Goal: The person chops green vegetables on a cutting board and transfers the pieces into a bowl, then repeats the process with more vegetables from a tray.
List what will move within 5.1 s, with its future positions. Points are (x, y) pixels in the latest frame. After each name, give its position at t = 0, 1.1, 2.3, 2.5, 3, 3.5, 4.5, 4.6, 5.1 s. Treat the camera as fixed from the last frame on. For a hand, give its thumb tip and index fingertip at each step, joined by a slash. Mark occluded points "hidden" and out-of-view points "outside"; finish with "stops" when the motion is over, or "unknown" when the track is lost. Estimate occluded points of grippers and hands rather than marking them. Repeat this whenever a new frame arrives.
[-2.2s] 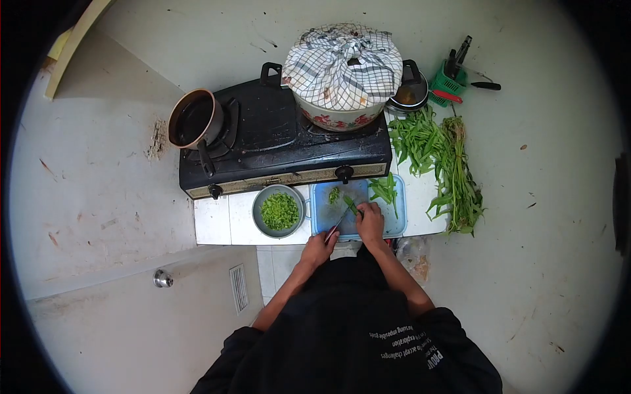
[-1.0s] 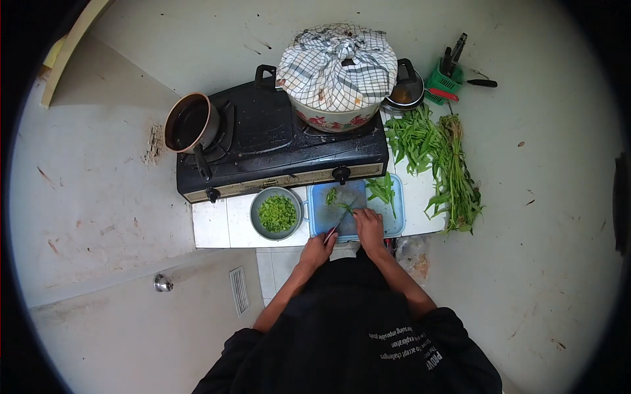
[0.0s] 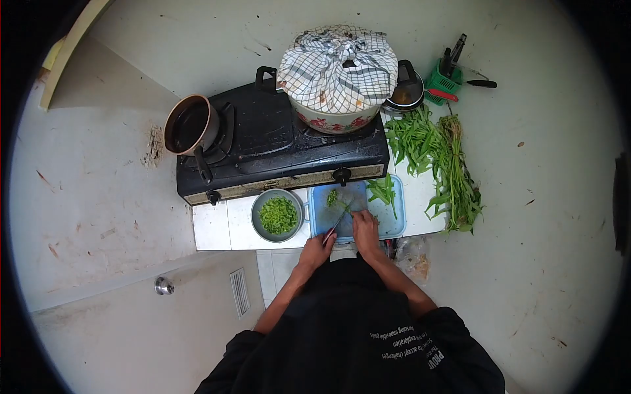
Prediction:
right hand: (356, 221)/(354, 213) (353, 217)/(351, 210) (350, 211)/(349, 205) (352, 212)/(351, 206) (354, 214)/(351, 206) (359, 213)/(354, 206) (358, 209)/(354, 205) stops

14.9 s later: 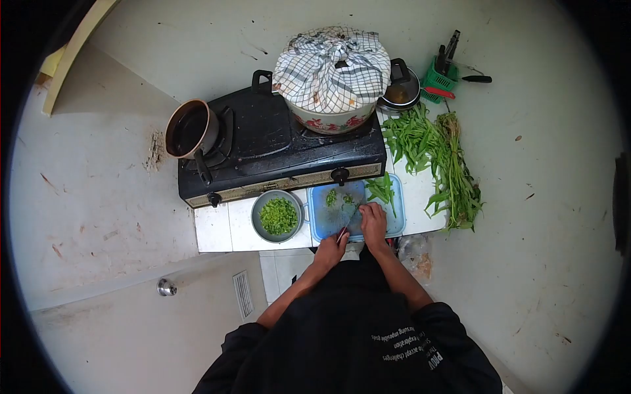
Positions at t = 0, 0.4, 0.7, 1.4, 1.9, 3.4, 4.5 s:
red-handled kitchen knife: (347, 225) (347, 224) (347, 222) (347, 221) (347, 227) (332, 219) (330, 221)
broad green leaf: hidden hidden hidden hidden hidden (386, 195) (351, 212)
left hand: (347, 234)/(339, 242) (347, 233)/(338, 240) (347, 232)/(339, 240) (348, 230)/(340, 236) (348, 236)/(341, 240) (332, 230)/(325, 239) (332, 230)/(324, 240)
right hand: (363, 212)/(362, 208) (363, 212)/(362, 209) (362, 216)/(360, 211) (360, 219)/(360, 210) (360, 221)/(360, 211) (390, 198)/(389, 196) (372, 209)/(371, 210)

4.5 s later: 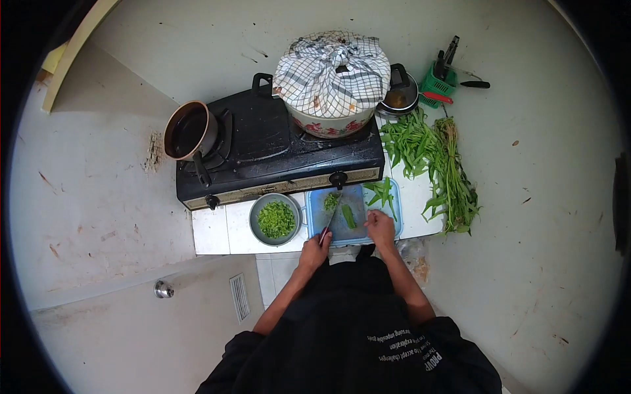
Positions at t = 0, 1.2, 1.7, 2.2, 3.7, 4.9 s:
narrow green leaf: hidden (392, 197) (373, 229) (353, 217) stops
right hand: (369, 213)/(369, 214) (404, 187)/(400, 182) (384, 220)/(387, 211) (358, 220)/(361, 219) (352, 224)/(357, 219) (356, 221)/(358, 220)

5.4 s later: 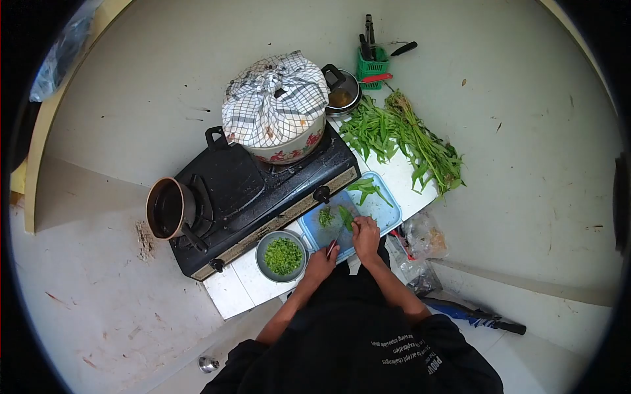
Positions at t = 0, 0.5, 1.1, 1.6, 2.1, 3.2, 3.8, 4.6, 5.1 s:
right hand: (355, 223)/(356, 221) (354, 228)/(352, 224) (352, 228)/(351, 223) (352, 225)/(352, 222) (350, 232)/(350, 228) (348, 229)/(347, 225) (346, 225)/(343, 217) (352, 217)/(345, 212) (351, 220)/(343, 217)

